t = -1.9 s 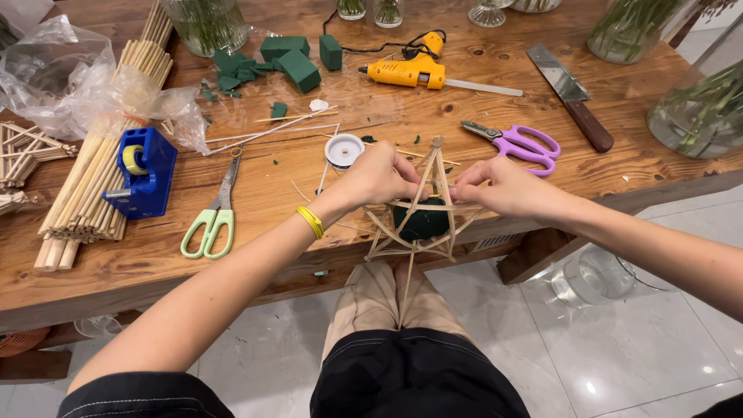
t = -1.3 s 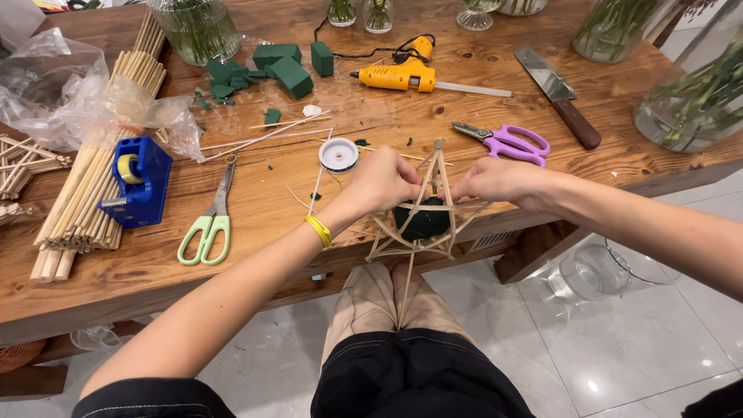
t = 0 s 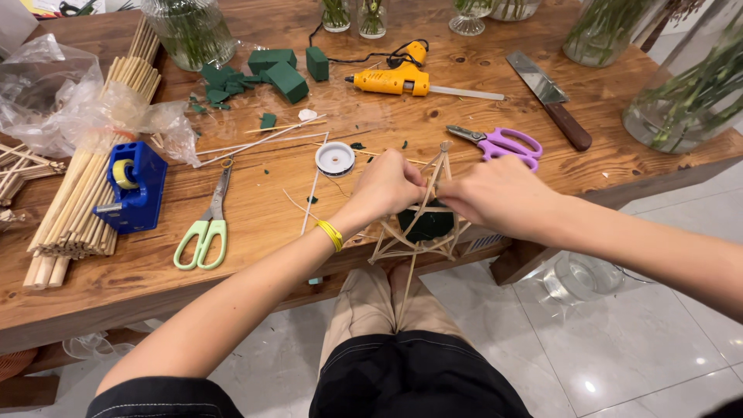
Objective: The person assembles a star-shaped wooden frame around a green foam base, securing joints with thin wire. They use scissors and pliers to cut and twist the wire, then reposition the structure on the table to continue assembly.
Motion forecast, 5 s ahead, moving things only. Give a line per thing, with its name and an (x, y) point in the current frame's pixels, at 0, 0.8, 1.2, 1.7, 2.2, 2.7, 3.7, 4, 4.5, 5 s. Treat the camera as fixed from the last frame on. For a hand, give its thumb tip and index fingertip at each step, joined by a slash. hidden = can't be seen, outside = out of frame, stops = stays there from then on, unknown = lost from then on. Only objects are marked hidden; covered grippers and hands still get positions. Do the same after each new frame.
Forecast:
right hand: (450, 200)/(457, 204) (456, 195)/(455, 197) (451, 204)/(459, 204) (462, 155)/(455, 144) (433, 203)/(423, 196) (426, 187)/(424, 186) (470, 144)/(467, 149) (452, 179)/(447, 168) (437, 201)/(433, 195) (429, 196)/(425, 178)

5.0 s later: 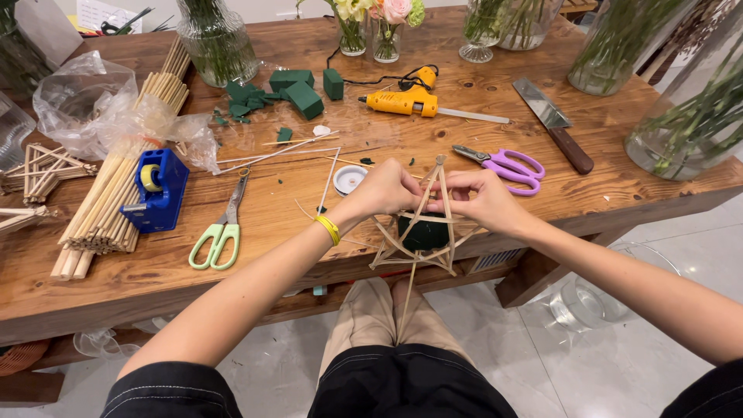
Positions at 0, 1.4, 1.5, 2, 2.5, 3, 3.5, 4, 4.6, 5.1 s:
left hand: (428, 204)/(428, 202) (422, 195)/(422, 186) (419, 196)/(421, 190) (415, 199)/(415, 195) (415, 200)/(414, 194) (409, 199)/(409, 193) (410, 205)/(411, 199) (414, 213)/(412, 206) stops
right hand: (429, 210)/(425, 193) (424, 208)/(423, 194) (425, 207)/(424, 194) (438, 215)/(432, 199) (437, 221)/(438, 211) (437, 217)/(432, 210) (438, 212)/(433, 207) (459, 213)/(452, 209) (468, 217)/(464, 217) (463, 219)/(468, 219)

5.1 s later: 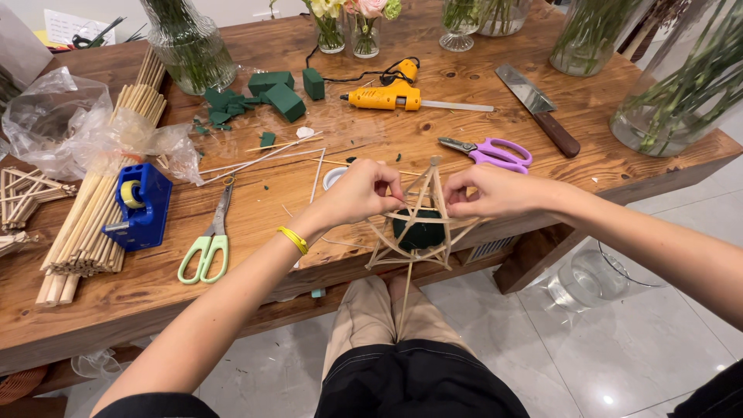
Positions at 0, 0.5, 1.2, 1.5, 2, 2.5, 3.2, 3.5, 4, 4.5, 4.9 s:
left hand: (405, 211)/(403, 204) (398, 196)/(395, 195) (399, 186)/(396, 185) (404, 187)/(401, 185) (405, 188)/(391, 170) (404, 189)/(397, 179) (399, 200)/(402, 197) (395, 202)/(399, 200) (398, 214)/(399, 209) stops
right hand: (452, 215)/(457, 215) (447, 213)/(448, 213) (442, 209)/(434, 203) (421, 192)/(413, 186) (411, 192)/(406, 187) (408, 188)/(404, 184) (428, 190)/(429, 191) (436, 192)/(440, 195) (434, 189)/(438, 191) (427, 201)/(419, 182) (418, 206)/(424, 205)

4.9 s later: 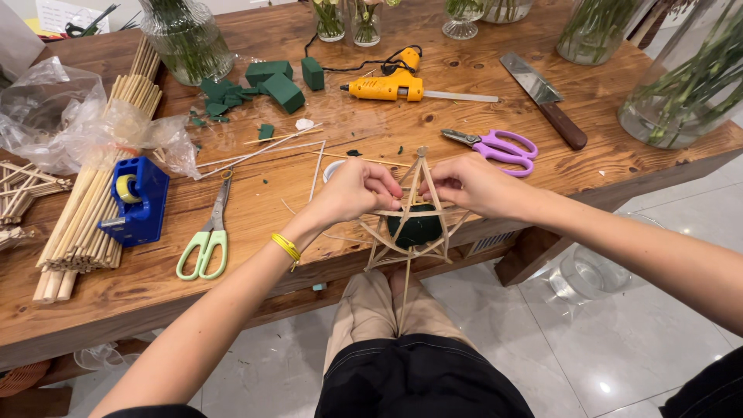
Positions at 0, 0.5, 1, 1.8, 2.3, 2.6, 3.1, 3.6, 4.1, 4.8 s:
left hand: (396, 209)/(403, 198) (397, 206)/(406, 197) (398, 201)/(400, 203) (405, 200)/(409, 204) (399, 199)/(406, 197) (407, 203)/(408, 196) (405, 200)/(408, 201) (408, 200)/(409, 204) stops
right hand: (420, 200)/(427, 198) (429, 196)/(436, 197) (436, 201)/(440, 202) (422, 206)/(432, 204) (419, 203)/(429, 207) (419, 197)/(430, 202) (427, 191)/(425, 194) (422, 202)/(432, 213) (428, 210)/(414, 213) (426, 216)/(416, 206)

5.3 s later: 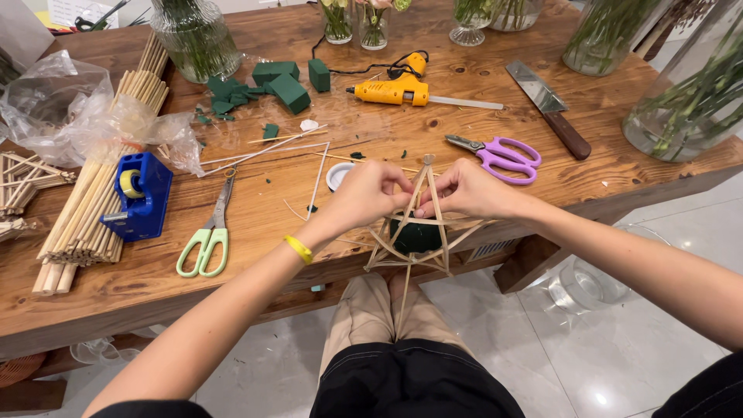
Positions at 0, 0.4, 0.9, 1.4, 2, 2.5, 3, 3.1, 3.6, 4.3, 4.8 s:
star-shaped wooden frame with green foam: (417, 226) (416, 228) (411, 234) (410, 239) (416, 239) (416, 248) (410, 245) (410, 243) (409, 238) stops
left hand: (406, 204)/(412, 200) (389, 210)/(391, 211) (395, 214)/(394, 211) (411, 230)/(408, 227) (387, 218)/(399, 223) (399, 240)/(401, 230) (392, 240)/(392, 230) (396, 236)/(392, 230) (385, 223)/(386, 227) (390, 220)/(383, 215) (402, 221)/(393, 210)
right hand: (419, 220)/(417, 210) (418, 218)/(419, 211) (414, 225)/(418, 219) (412, 227)/(412, 220) (417, 231)/(418, 223) (414, 242)/(417, 234) (408, 235)/(410, 227) (410, 232)/(410, 224) (411, 228)/(412, 222) (412, 223)/(415, 218) (418, 223)/(421, 217)

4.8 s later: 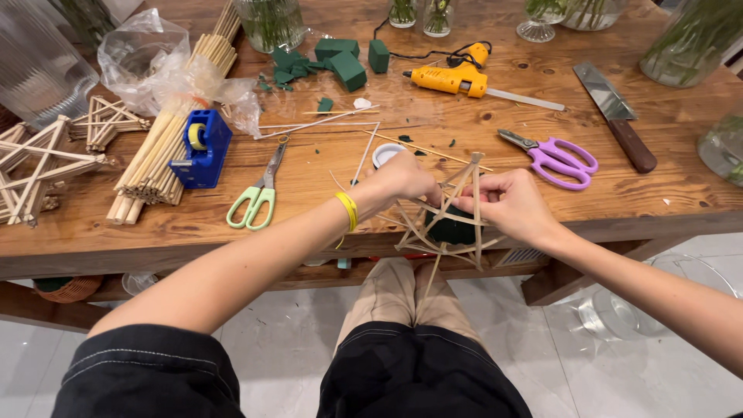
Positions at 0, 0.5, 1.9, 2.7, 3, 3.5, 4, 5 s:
left hand: (443, 205)/(435, 194) (436, 207)/(429, 198) (437, 196)/(423, 191) (434, 200)/(426, 194) (438, 200)/(427, 193) (441, 198)/(427, 195) (438, 194)/(437, 196) (452, 191)/(452, 194)
right hand: (459, 209)/(463, 204) (458, 207)/(461, 203) (460, 195)/(450, 196) (456, 199)/(455, 197) (459, 198)/(454, 195) (462, 200)/(481, 203) (479, 203)/(478, 201) (466, 197)/(464, 191)

